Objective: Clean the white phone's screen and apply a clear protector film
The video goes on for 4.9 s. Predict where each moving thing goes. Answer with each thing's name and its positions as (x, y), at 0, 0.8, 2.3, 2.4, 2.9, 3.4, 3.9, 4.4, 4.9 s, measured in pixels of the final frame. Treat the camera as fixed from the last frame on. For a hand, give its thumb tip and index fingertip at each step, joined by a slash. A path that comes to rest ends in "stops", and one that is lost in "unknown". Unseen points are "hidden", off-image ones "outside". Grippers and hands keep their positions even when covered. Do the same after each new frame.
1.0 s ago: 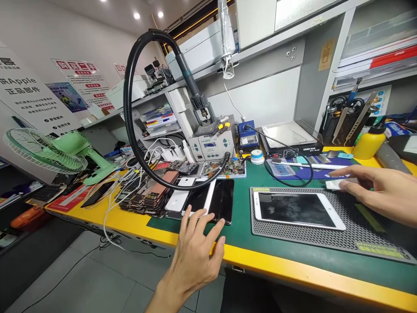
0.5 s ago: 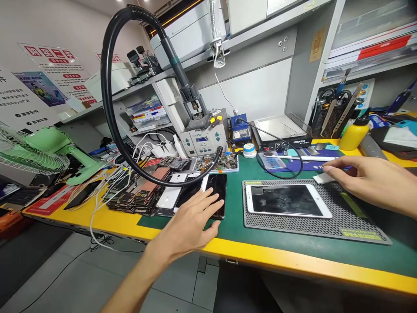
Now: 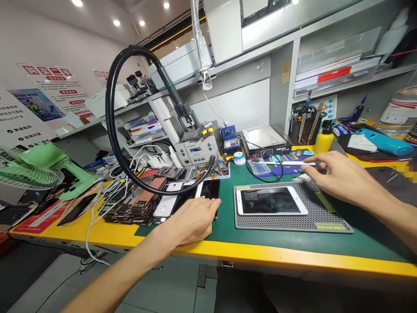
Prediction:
black smartphone: (211, 191) (210, 193) (206, 203) stops
left hand: (207, 215)/(219, 205) (213, 216)/(214, 201) (193, 193)/(195, 186) (193, 193)/(194, 187) (193, 195)/(194, 189) (193, 193)/(197, 186) (186, 193)/(192, 186) (187, 194)/(193, 189) (187, 196)/(193, 191)
right hand: (303, 165)/(303, 165) (219, 209)/(215, 206) (218, 184)/(210, 188) (217, 184)/(209, 189) (214, 183)/(207, 190) (213, 179)/(208, 187) (212, 181)/(205, 185) (213, 181)/(207, 188) (214, 182)/(208, 190)

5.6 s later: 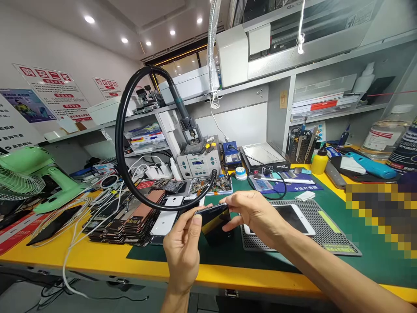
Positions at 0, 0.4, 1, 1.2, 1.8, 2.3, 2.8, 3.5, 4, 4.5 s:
black smartphone: (216, 224) (216, 223) (216, 228) (215, 223) (215, 216) (215, 217) (211, 221) (207, 227) stops
left hand: (197, 217)/(199, 208) (196, 212)/(198, 204) (200, 228)/(204, 216) (194, 237)/(189, 214) (204, 236)/(206, 262) (206, 248)/(211, 258) (204, 249)/(203, 270) (199, 248)/(202, 270) (201, 248)/(206, 252) (201, 252)/(207, 249)
right hand: (224, 198)/(225, 211) (226, 196)/(216, 206) (227, 223)/(220, 219) (235, 233)/(223, 224) (250, 260)/(249, 219) (248, 266)/(237, 284) (247, 261)/(233, 288) (244, 256)/(229, 287) (240, 269)/(226, 273) (238, 282)/(224, 273)

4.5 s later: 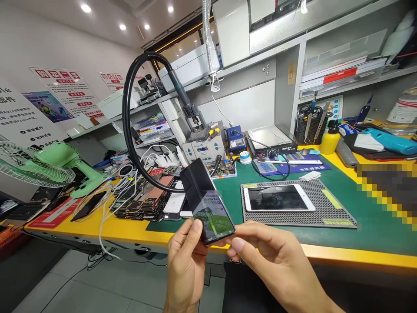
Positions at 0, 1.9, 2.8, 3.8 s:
black smartphone: (207, 201) (228, 225) (240, 269) (239, 270)
left hand: (202, 220)/(208, 219) (218, 243)/(230, 230) (217, 230)/(228, 229) (209, 237)/(213, 235)
right hand: (232, 241)/(220, 235) (239, 220)/(246, 242) (239, 251)/(247, 262) (238, 254)/(236, 248)

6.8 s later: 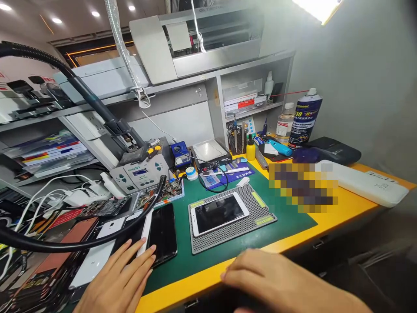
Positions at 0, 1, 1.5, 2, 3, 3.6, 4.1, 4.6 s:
left hand: (142, 271)/(158, 260) (194, 231)/(206, 211) (194, 227)/(209, 216) (198, 232)/(212, 218) (193, 229)/(198, 203) (192, 226)/(195, 200) (193, 226)/(197, 201) (194, 230)/(198, 203)

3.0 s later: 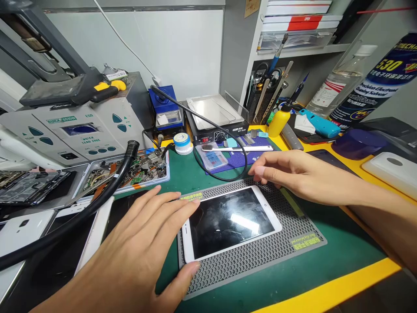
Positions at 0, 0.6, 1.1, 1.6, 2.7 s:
left hand: (184, 248)/(196, 205) (183, 246)/(192, 203) (183, 247)/(196, 206) (184, 249)/(197, 210) (189, 253)/(205, 227)
right hand: (250, 173)/(255, 181) (250, 163)/(259, 181) (250, 163)/(258, 181) (250, 163)/(258, 182) (249, 173)/(266, 190)

